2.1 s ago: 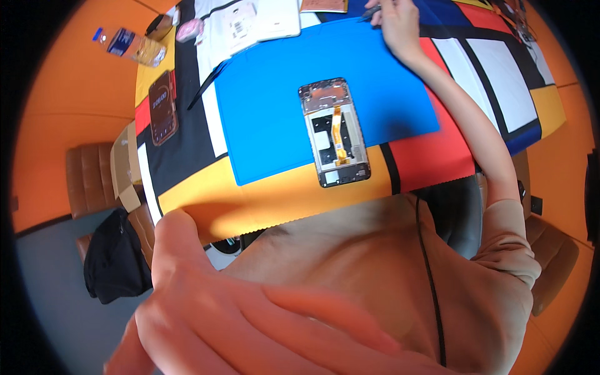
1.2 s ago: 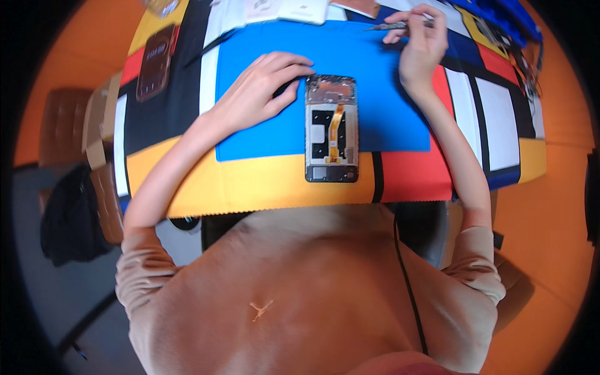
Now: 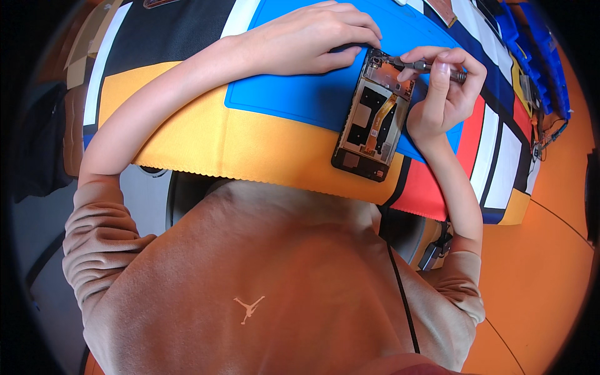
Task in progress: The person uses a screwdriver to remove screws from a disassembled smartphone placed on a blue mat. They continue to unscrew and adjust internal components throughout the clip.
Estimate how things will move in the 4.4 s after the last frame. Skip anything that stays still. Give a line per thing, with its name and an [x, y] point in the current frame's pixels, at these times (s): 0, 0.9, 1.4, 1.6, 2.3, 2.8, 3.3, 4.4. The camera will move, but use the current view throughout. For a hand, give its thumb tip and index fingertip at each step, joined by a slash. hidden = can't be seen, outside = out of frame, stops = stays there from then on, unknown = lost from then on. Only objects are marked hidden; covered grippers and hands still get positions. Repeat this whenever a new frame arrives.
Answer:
left hand: [356, 54]/[374, 45] [358, 69]/[375, 46] [356, 69]/[376, 46] [355, 69]/[375, 46] [355, 69]/[375, 45] [355, 69]/[375, 46] [355, 70]/[375, 46] [362, 60]/[373, 37]
right hand: [441, 59]/[439, 52] [447, 66]/[448, 59] [449, 54]/[448, 46] [452, 53]/[451, 45] [449, 53]/[448, 45] [449, 52]/[447, 45] [434, 48]/[434, 38] [406, 56]/[417, 45]

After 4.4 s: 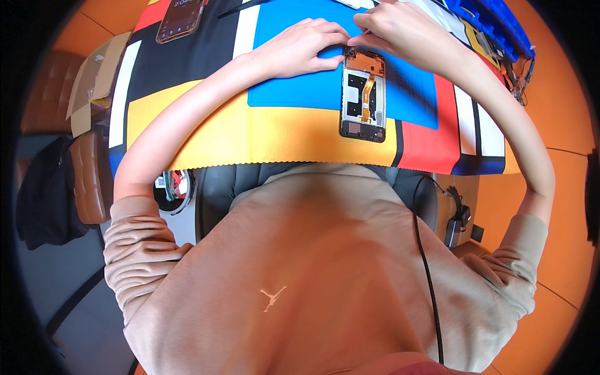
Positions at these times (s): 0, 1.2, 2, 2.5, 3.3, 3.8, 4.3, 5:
disassembled smartphone: [364, 94] [364, 92] [363, 92] [358, 94] [362, 75] [371, 66] [364, 65] [363, 66]
metal precision screwdriver: hidden hidden hidden [429, 30] [424, 18] [426, 25] [429, 33] [427, 32]
left hand: [341, 60]/[344, 40] [339, 59]/[344, 42] [336, 59]/[343, 40] [326, 66]/[341, 44] [345, 59]/[364, 18] [347, 53]/[375, 12] [348, 57]/[372, 19] [351, 45]/[370, 19]
right hand: [371, 46]/[377, 35] [358, 40]/[359, 30] [350, 38]/[368, 34] [427, 7]/[421, 20] [425, 18]/[423, 22] [424, 24]/[419, 22] [428, 33]/[421, 27] [423, 29]/[418, 27]

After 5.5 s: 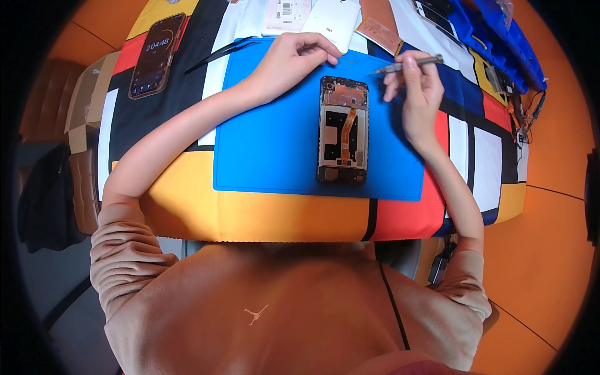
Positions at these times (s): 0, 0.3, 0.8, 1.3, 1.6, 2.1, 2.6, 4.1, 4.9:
metal precision screwdriver: [407, 65] [379, 54] [373, 59] [370, 60] [364, 56] [369, 69] [363, 66] [363, 66] [366, 61]
right hand: [408, 59]/[396, 59] [374, 47]/[365, 51] [371, 54]/[362, 57] [367, 57]/[359, 58] [353, 62]/[350, 61] [361, 80]/[360, 72] [360, 73]/[364, 61] [351, 85]/[358, 74] [354, 78]/[351, 67]

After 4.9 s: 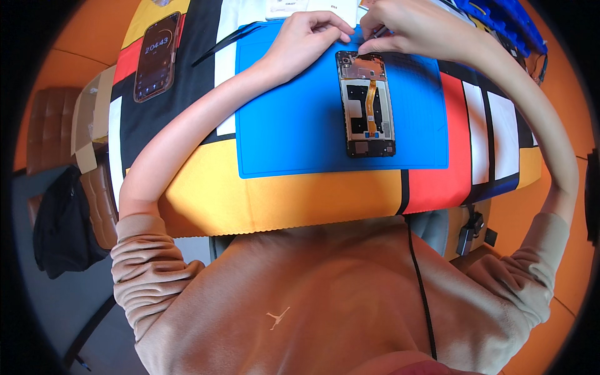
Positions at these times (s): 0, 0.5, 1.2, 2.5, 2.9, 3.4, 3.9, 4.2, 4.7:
metal precision screwdriver: [378, 34] [375, 38] [371, 32] [368, 37] [412, 33] [382, 51] [382, 54] [382, 56] [391, 51]
left hand: [339, 30]/[351, 31] [339, 32]/[350, 33] [334, 30]/[349, 32] [343, 55]/[351, 48] [341, 51]/[347, 49] [338, 50]/[344, 43] [348, 62]/[347, 50] [348, 60]/[346, 53] [344, 58]/[344, 52]
right hand: [369, 51]/[363, 41] [369, 55]/[363, 41] [372, 51]/[380, 40] [353, 34]/[358, 25] [404, 22]/[407, 24] [391, 42]/[383, 41] [389, 44]/[380, 45] [389, 47]/[380, 47] [388, 52]/[378, 48]

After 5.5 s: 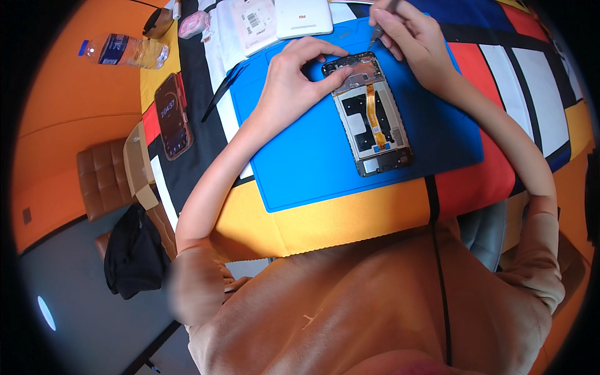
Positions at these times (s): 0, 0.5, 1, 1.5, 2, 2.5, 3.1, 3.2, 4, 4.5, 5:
metal precision screwdriver: [383, 21] [375, 24] [372, 25] [372, 25] [372, 24] [371, 24] [367, 26] stops
right hand: [374, 15]/[368, 18] [364, 30]/[363, 30] [358, 37]/[357, 32] [360, 33]/[359, 31] [360, 34]/[358, 32] [360, 38]/[358, 33] [358, 37]/[350, 4] [358, 33]/[350, 4] [354, 29]/[355, 9] [348, 28]/[350, 10] [347, 23]/[351, 3]

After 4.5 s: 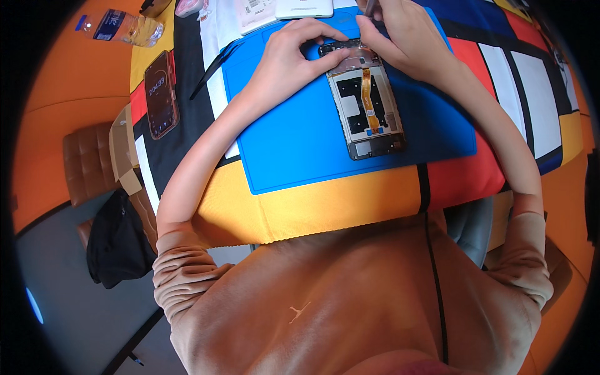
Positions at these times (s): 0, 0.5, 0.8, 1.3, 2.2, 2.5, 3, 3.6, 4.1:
disassembled smartphone: [364, 98] [362, 98] [361, 98] [360, 99] [357, 98] [358, 100] [332, 63] [346, 63] [348, 62]
metal precision screwdriver: [369, 9] [371, 9] [370, 9] [367, 7] outside outside outside outside outside
left hand: [346, 57]/[344, 41] [343, 55]/[342, 40] [339, 57]/[338, 41] [342, 56]/[339, 39] [314, 91]/[359, 55] [317, 97]/[385, 64] [317, 98]/[296, 46] [332, 94]/[310, 45] [333, 96]/[312, 45]
right hand: [354, 12]/outside [353, 7]/outside [354, 8]/outside [353, 9]/outside outside outside outside outside outside

